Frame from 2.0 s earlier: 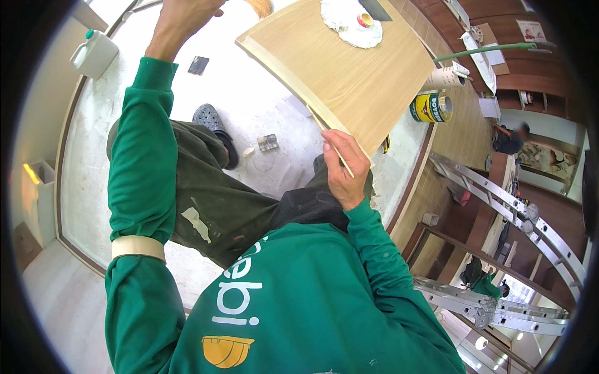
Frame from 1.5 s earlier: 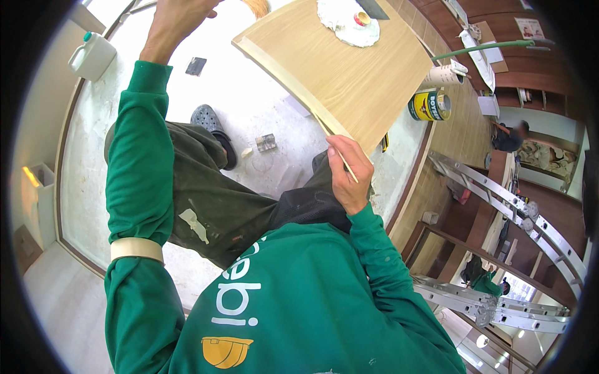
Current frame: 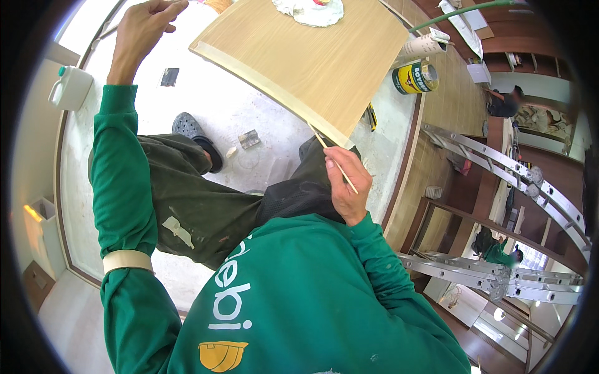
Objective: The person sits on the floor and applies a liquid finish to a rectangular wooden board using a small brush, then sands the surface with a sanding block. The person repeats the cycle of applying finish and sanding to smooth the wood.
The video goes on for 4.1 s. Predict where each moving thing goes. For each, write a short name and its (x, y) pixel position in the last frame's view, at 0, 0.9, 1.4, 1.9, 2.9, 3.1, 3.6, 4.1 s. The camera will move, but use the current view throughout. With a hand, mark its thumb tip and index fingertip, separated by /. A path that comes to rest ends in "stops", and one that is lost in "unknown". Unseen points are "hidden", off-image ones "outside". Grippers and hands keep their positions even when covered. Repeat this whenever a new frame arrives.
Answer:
small wooden-handled paintbrush: (333, 158) (336, 168) (345, 173) (357, 175) (376, 179) (387, 154) (400, 125) (383, 21)
left hand: (177, 8)/(167, 11) (176, 12)/(166, 16) (176, 14)/(165, 18) (177, 15)/(165, 18) (178, 17)/(170, 26) (183, 3)/(176, 13) outside outside
right hand: (332, 164)/(329, 153) (335, 174)/(332, 162) (343, 179)/(341, 166) (354, 177)/(352, 166) (372, 180)/(370, 171) (384, 158)/(382, 146) (398, 127)/(393, 115) (379, 17)/(371, 14)

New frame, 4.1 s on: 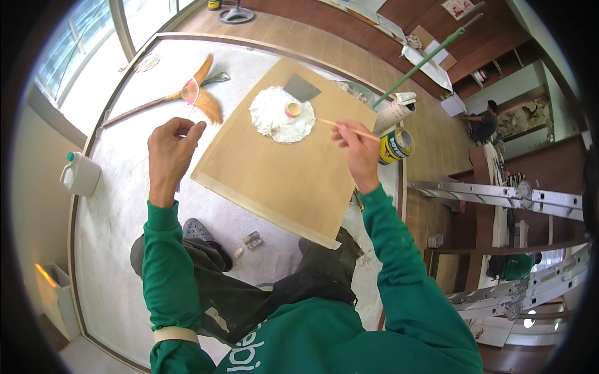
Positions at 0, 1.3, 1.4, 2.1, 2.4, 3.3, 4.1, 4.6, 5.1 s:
small wooden-handled paintbrush: (348, 129) (326, 123) (325, 123) (341, 166) (367, 255) (362, 260) (352, 255) (356, 257) (351, 254)
left hand: (201, 124)/(193, 127) (191, 122)/(183, 127) (189, 122)/(181, 127) (183, 113)/(175, 120) (176, 124)/(165, 120) (179, 125)/(169, 124) unknown
right hand: (344, 127)/(338, 123) (324, 121)/(320, 116) (324, 121)/(320, 116) (366, 180)/(355, 169) (368, 255)/(360, 247) (358, 260)/(352, 252) (348, 253)/(342, 246) (351, 255)/(346, 248) (345, 252)/(340, 245)

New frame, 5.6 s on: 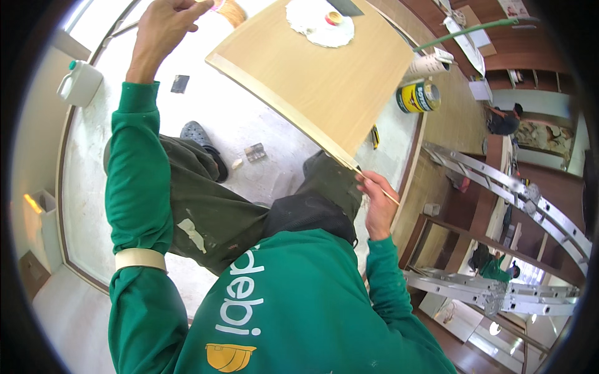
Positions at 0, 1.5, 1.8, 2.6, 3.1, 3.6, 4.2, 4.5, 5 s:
small wooden-handled paintbrush: (373, 184) (355, 116) (418, 133) (343, 41) (325, 40) stops
right hand: (369, 181)/(364, 172) (363, 119)/(352, 107) (424, 138)/(416, 127) (322, 57)/(335, 41) (300, 56)/(317, 41) (298, 55)/(309, 47) unknown

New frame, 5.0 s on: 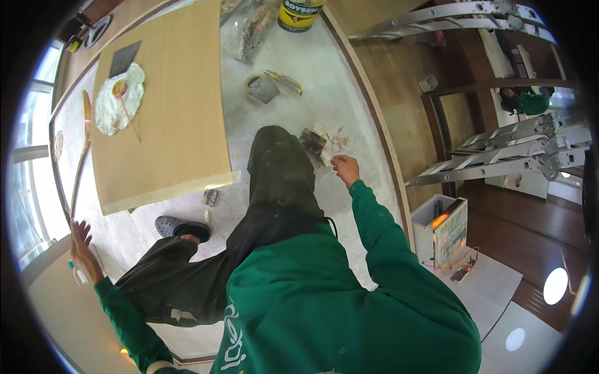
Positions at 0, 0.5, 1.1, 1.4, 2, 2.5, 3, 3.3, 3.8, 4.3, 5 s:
crumpled white rag: (327, 152) (323, 146) (350, 146) (375, 133) (303, 68) (246, 109) (290, 113) (332, 133) (324, 134) (330, 140) (270, 200)
stained silver scraper blade: (210, 197) (210, 197) (210, 197) (210, 197) (210, 197) (210, 197) (210, 197) (210, 197) (211, 196) (132, 214) (59, 248)
dark scraper blade: (127, 207) (127, 207) (127, 207) (127, 207) (127, 207) (127, 207) (127, 207) (127, 207) (127, 207) (132, 208) (60, 231)
left hand: (73, 228)/(76, 220) (87, 276)/(87, 272) (96, 281)/(91, 277) (115, 300)/(100, 298) (187, 305)/(165, 308) (162, 318)/(155, 316) (196, 206)/(194, 207) (216, 211)/(211, 210) (216, 195)/(212, 191) (142, 214)/(133, 216) (62, 251)/(57, 241)
right hand: (329, 161)/(334, 158) (321, 158)/(330, 139) (345, 158)/(364, 145) (362, 146)/(370, 134) (326, 55)/(281, 52) (259, 94)/(226, 85) (308, 92)/(278, 89) (346, 117)/(328, 115) (334, 116)/(322, 119) (342, 125)/(332, 132) (262, 169)/(245, 152)

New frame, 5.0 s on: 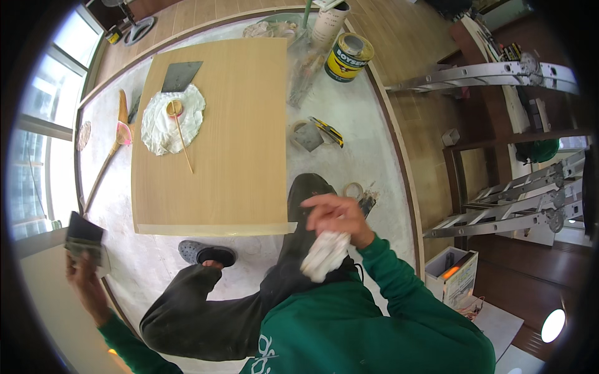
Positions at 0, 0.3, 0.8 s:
crumpled white rag: (326, 254) (336, 294) (334, 167)
stained silver scraper blade: (82, 251) (328, 244) (350, 145)
dark scraper blade: (85, 234) (348, 233) (361, 145)
left hand: (83, 253)/(78, 241) (311, 259)/(299, 250) (302, 245)/(307, 239)
right hand: (321, 225)/(304, 205) (325, 261)/(308, 243) (344, 155)/(339, 152)

